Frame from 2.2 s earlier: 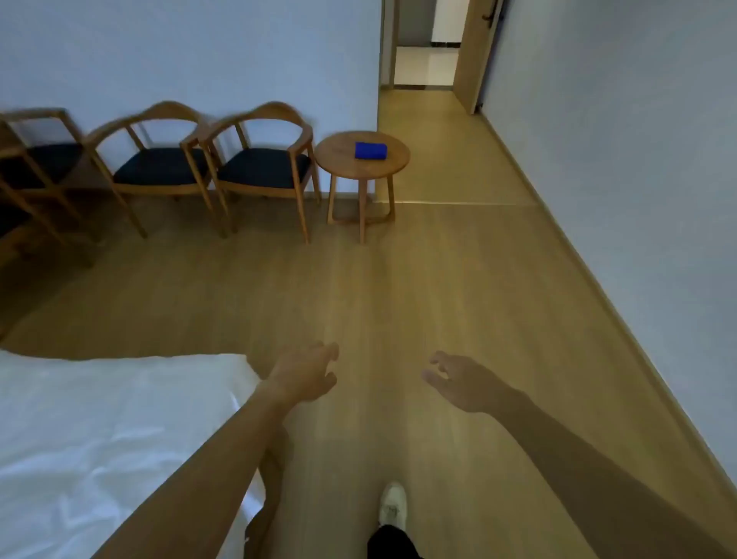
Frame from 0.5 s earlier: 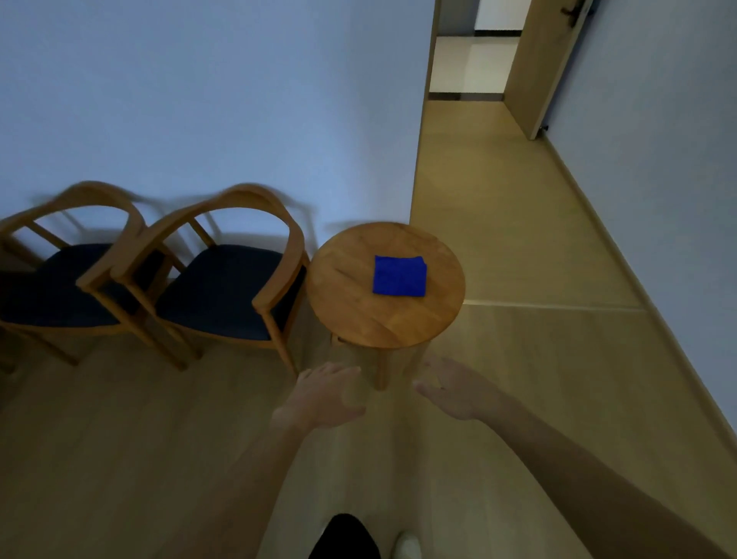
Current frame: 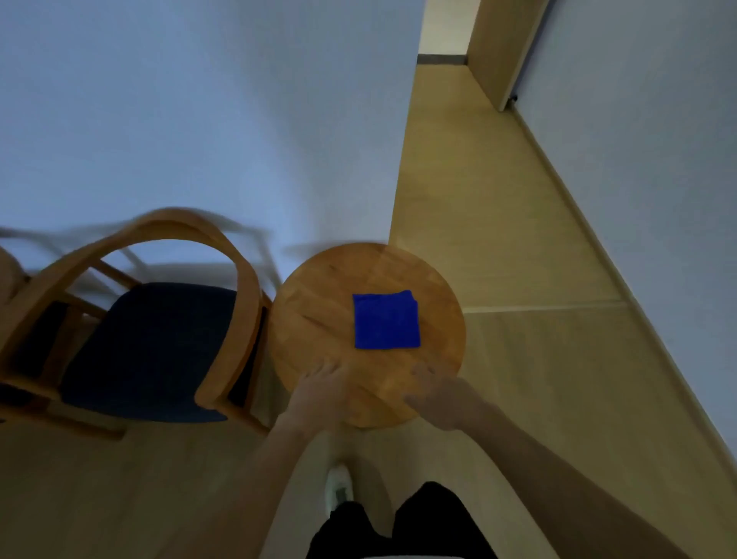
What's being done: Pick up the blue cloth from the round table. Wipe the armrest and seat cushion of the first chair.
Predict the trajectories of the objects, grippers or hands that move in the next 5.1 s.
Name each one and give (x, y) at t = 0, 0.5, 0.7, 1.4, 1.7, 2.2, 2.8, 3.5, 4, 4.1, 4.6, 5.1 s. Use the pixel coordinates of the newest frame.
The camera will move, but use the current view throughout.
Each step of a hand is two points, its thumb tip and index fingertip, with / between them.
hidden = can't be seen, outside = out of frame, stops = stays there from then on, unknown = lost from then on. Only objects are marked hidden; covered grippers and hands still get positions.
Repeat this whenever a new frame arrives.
blue cloth: (386, 320) (386, 320) (386, 320) (386, 314) (379, 299) (332, 290) (163, 363) outside outside outside (8, 335) (13, 403)
wooden armchair with dark seat: (155, 349) (155, 349) (155, 349) (155, 349) (155, 349) (155, 349) (155, 349) (155, 349) (155, 349) (155, 349) (151, 351) (170, 358)
left hand: (355, 397)/(352, 373) (373, 350)/(368, 331) (372, 335)/(364, 316) (371, 342)/(367, 319) (363, 305)/(362, 305) (303, 290)/(309, 288) (132, 380)/(133, 380) outside outside outside outside outside
right hand: (403, 393)/(413, 368) (397, 334)/(402, 320) (396, 338)/(397, 318) (401, 338)/(393, 319) (394, 300)/(396, 304) (348, 295)/(355, 284) (175, 352)/(169, 340) outside outside/(8, 295) outside/(2, 298) outside/(13, 299) outside/(6, 364)

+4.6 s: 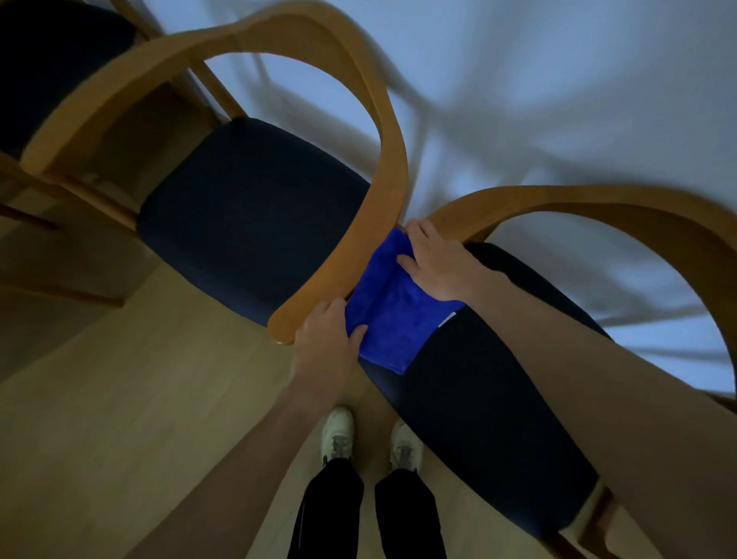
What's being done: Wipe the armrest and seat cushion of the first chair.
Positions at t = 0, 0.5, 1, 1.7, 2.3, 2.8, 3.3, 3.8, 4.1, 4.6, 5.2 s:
blue cloth: (395, 305) (382, 439) (380, 465) (395, 517) (379, 450) (366, 468) (373, 416) (395, 376) (370, 438) (408, 343) (485, 285)
wooden armchair with dark seat: (495, 386) (534, 433) (519, 445) stops
left hand: (363, 318)/(348, 318) (361, 467)/(336, 474) (363, 498)/(342, 500) (317, 475)/(328, 467) (345, 410)/(335, 378) (314, 534)/(328, 493) (317, 463)/(323, 440) (393, 500)/(343, 441) (388, 519)/(361, 479) (409, 447)/(355, 393) (423, 369)/(385, 346)
right hand: (396, 251)/(403, 232) (376, 385)/(380, 352) (408, 431)/(418, 410) (425, 448)/(409, 455) (432, 432)/(457, 401) (336, 458)/(417, 424) (349, 394)/(427, 368) (361, 386)/(376, 369) (335, 469)/(345, 441) (378, 356)/(387, 332) (454, 279)/(470, 262)

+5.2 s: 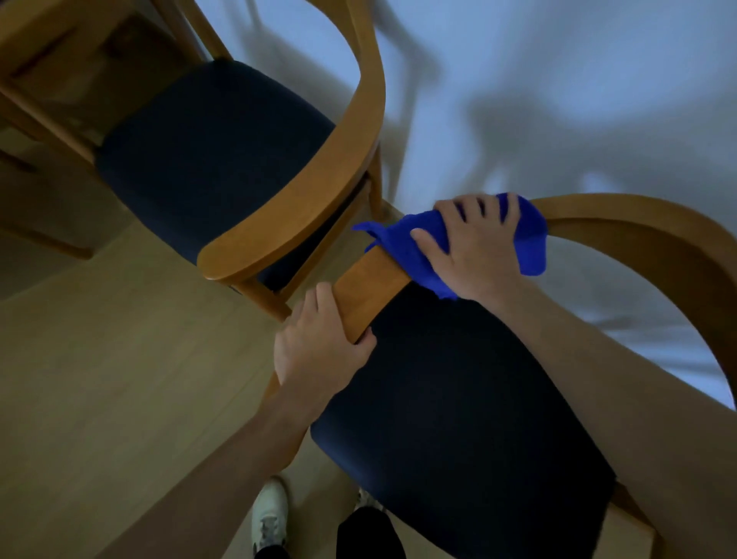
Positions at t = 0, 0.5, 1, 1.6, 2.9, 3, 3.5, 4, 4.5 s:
blue cloth: (456, 242) (388, 273) (499, 232) (304, 310) (384, 285) (417, 286) (509, 304) (458, 280) (576, 353)
left hand: (373, 328)/(332, 296) (381, 321)/(330, 287) (390, 305)/(353, 262) (264, 379)/(230, 331) (326, 314)/(310, 275) (325, 314)/(307, 273) (394, 286)/(390, 257) (403, 287)/(393, 279) (410, 288)/(404, 282)
right hand: (419, 227)/(442, 217) (358, 296)/(364, 247) (474, 248)/(487, 209) (292, 332)/(265, 278) (375, 292)/(396, 262) (412, 292)/(436, 258) (496, 309)/(539, 282) (435, 286)/(456, 241) (551, 349)/(600, 338)

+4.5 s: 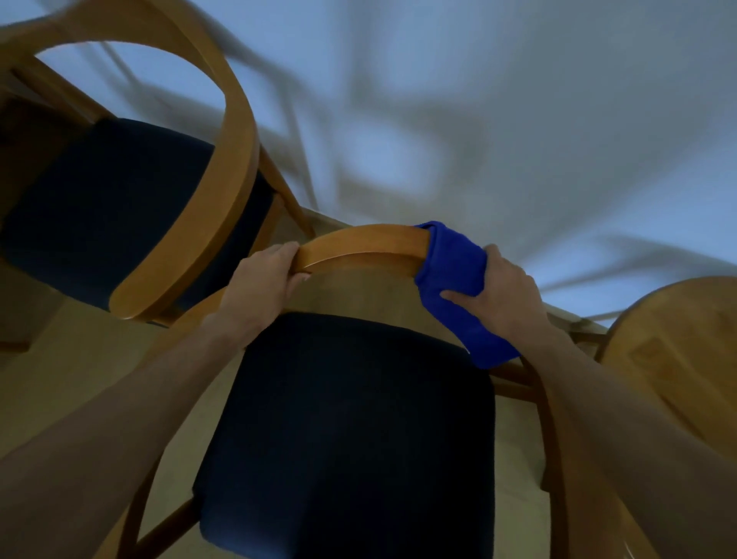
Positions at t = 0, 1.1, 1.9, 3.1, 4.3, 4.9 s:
blue cloth: (463, 288) (216, 316) (150, 412) outside (326, 272) (483, 299)
left hand: (309, 275)/(301, 271) (190, 393)/(148, 370) outside/(64, 547) outside (293, 283)/(282, 259) (458, 285)/(468, 252)
right hand: (441, 291)/(476, 269) (219, 345)/(194, 317) (172, 437)/(111, 419) outside (325, 271)/(318, 234) (477, 321)/(501, 290)

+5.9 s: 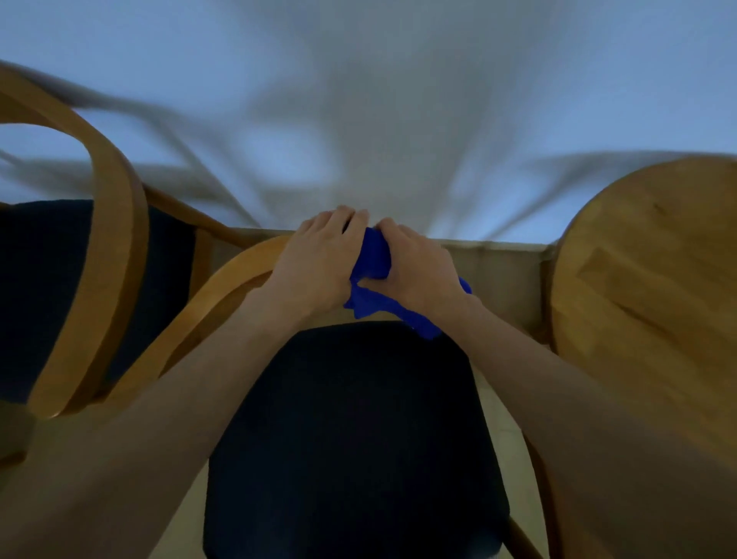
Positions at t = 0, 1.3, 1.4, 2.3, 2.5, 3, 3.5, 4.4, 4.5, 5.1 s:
blue cloth: (386, 277) outside (581, 536) outside outside (574, 526) outside (475, 339) (486, 348) (312, 256)
left hand: (354, 275)/(364, 214) (523, 411)/(576, 389) (528, 415)/(576, 390) (515, 406)/(569, 375) (517, 404)/(571, 373) (515, 409)/(572, 380) (489, 397)/(549, 357) (428, 330)/(440, 280) (430, 332)/(443, 281) (223, 309)/(207, 270)
right hand: (357, 278)/(375, 237) (543, 528)/(634, 539) (539, 492)/(625, 498) outside outside (535, 478)/(627, 485) (540, 540)/(635, 533) (449, 317)/(475, 290) (459, 328)/(489, 300) (289, 282)/(271, 237)

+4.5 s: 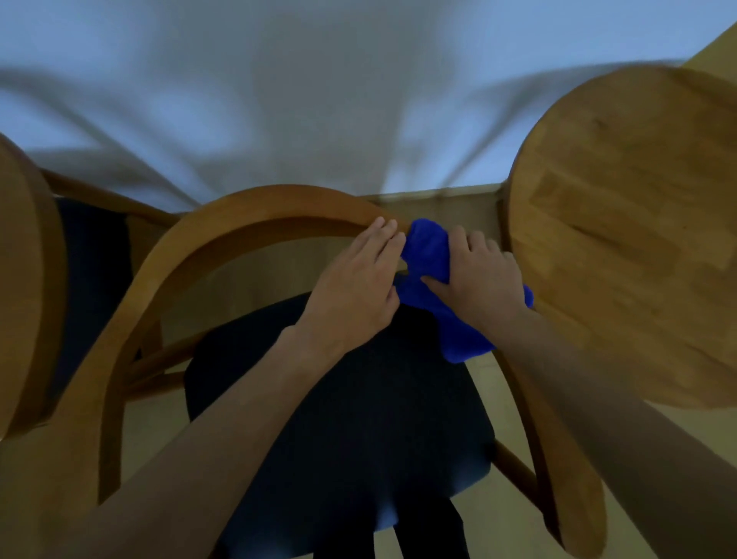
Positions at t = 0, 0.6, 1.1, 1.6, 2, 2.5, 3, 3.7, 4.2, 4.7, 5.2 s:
blue cloth: (454, 288) (256, 221) (222, 235) (207, 263) (114, 373) outside outside (71, 531) outside outside (227, 457)
left hand: (395, 280)/(401, 225) (166, 294)/(137, 254) (139, 333)/(134, 310) (134, 380)/(100, 355) (90, 476)/(38, 450) outside outside (126, 539)/outside outside outside (226, 532)/(252, 498)
right hand: (425, 273)/(450, 240) (237, 255)/(205, 207) (168, 265)/(148, 255) (222, 264)/(202, 220) (139, 364)/(100, 343) outside outside (93, 531)/(15, 540) outside outside (192, 421)/(188, 412)

